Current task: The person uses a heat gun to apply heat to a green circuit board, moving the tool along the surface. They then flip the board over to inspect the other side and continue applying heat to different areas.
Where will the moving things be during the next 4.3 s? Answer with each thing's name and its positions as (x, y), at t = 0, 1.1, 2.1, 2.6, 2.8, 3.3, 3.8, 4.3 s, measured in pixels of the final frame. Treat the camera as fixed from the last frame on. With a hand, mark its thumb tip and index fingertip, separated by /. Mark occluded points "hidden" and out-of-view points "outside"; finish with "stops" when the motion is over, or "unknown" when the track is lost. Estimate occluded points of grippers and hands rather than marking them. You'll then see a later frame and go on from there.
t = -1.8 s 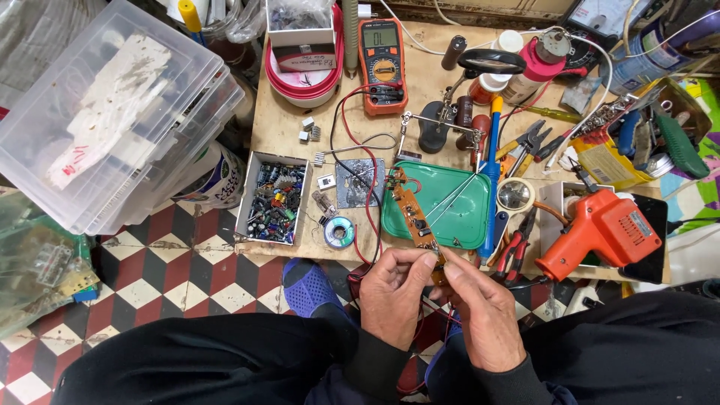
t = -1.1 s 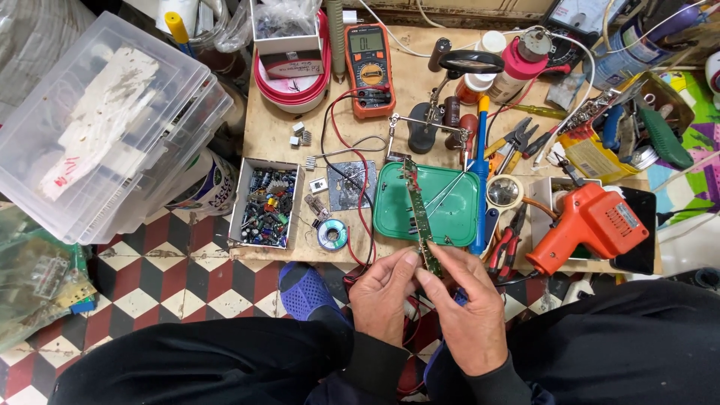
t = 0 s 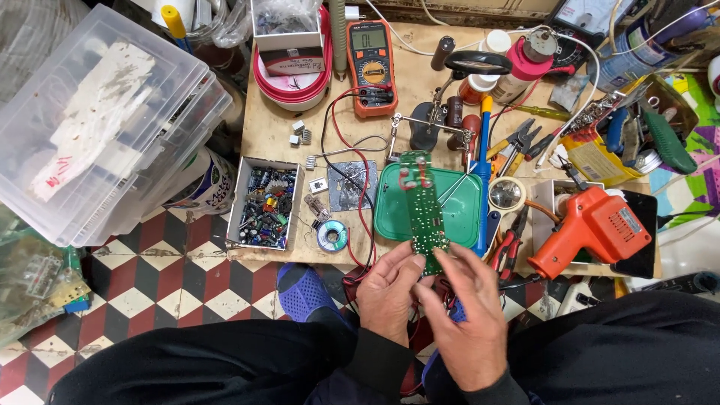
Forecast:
long green and brown circuit board: (425, 214) (435, 214) (468, 235) (512, 257) (527, 255) (541, 246) (540, 246) (527, 250)
orange soldering heat gun: (599, 227) (686, 254) (564, 267) (567, 264) (567, 262) (560, 261) stops
left hand: (420, 259)/(414, 243) (430, 265)/(426, 248) (445, 291)/(441, 268) (433, 290)/(439, 269) (436, 289)/(445, 270) (456, 288)/(473, 269) (474, 295)/(490, 278) (469, 298)/(475, 265)
right hand: (424, 285)/(440, 252) (608, 269)/(614, 260) (481, 271)/(508, 239) (491, 271)/(481, 251) (495, 271)/(487, 249) (512, 268)/(497, 249) (518, 275)/(498, 248) (508, 268)/(503, 250)

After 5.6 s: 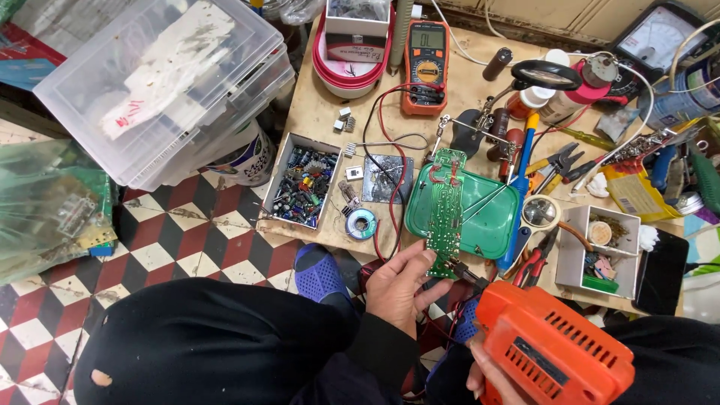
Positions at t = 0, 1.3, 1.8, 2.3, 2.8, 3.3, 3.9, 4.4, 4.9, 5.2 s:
right hand: (470, 351)/(465, 366) (474, 331)/(475, 352) (474, 330)/(475, 362) (474, 330)/(475, 360) (475, 331)/(474, 357) (474, 333)/(480, 339) (477, 331)/(480, 334) (478, 334)/(482, 321) (475, 333)/(476, 350) (479, 334)/(483, 336)

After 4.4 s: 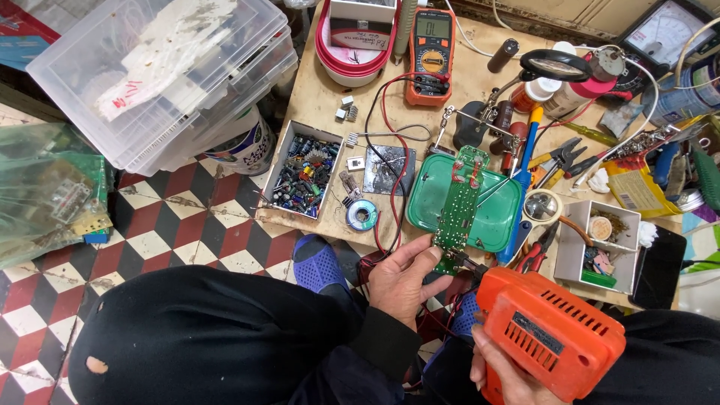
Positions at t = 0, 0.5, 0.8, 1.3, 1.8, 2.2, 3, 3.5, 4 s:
long green and brown circuit board: (459, 210) (459, 211) (460, 211) (460, 211) (461, 211) (461, 212) (480, 224) (525, 253) (513, 256)
orange soldering heat gun: (546, 332) (545, 333) (551, 334) (548, 333) (549, 333) (550, 332) (643, 350) (676, 281) (646, 270)
left hand: (436, 252)/(431, 240) (435, 251)/(432, 241) (435, 251)/(431, 240) (436, 252)/(431, 241) (435, 252)/(432, 241) (437, 253)/(434, 241) (438, 254)/(439, 231) (453, 262)/(463, 246) (447, 261)/(460, 245)
right hand: (479, 328)/(483, 315) (476, 327)/(477, 343) (480, 328)/(484, 330) (478, 327)/(480, 342) (479, 328)/(478, 337) (480, 328)/(478, 338) (560, 318)/(561, 306) (603, 255)/(623, 244) (570, 248)/(581, 240)

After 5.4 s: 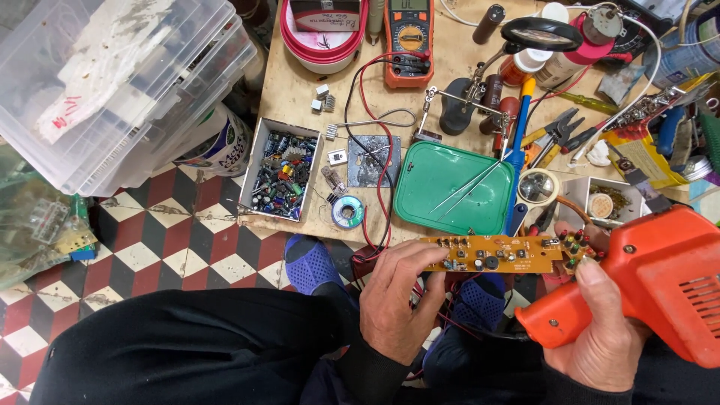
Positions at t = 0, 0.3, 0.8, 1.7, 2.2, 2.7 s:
long green and brown circuit board: (501, 254) (500, 254) (504, 257) (499, 263) (440, 224) (459, 239)
orange soldering heat gun: (658, 281) (670, 285) (664, 278) (647, 276) outside outside
left hand: (436, 270)/(443, 252) (433, 268)/(441, 252) (445, 274)/(445, 254) (451, 290)/(450, 268) (412, 266)/(407, 249) (434, 273)/(420, 258)
right hand: (586, 267)/(621, 233) (577, 267)/(590, 242) (591, 264)/(603, 236) (564, 259)/(582, 250) (636, 267)/(634, 267) (655, 248)/(647, 257)

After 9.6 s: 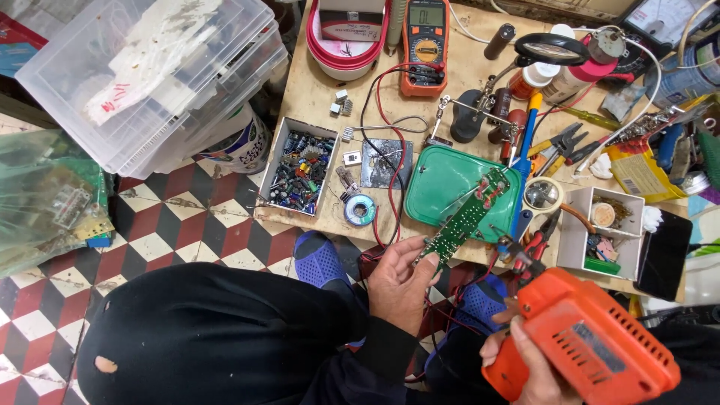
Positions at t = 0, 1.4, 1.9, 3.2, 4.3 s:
long green and brown circuit board: (465, 219) (587, 148) (581, 1) (503, 56) (494, 76)
orange soldering heat gun: (585, 335) (640, 214) stops
left hand: (433, 257)/(426, 242) (463, 210)/(456, 166) (460, 30)/outside (458, 41)/(481, 14) (455, 57)/(473, 27)

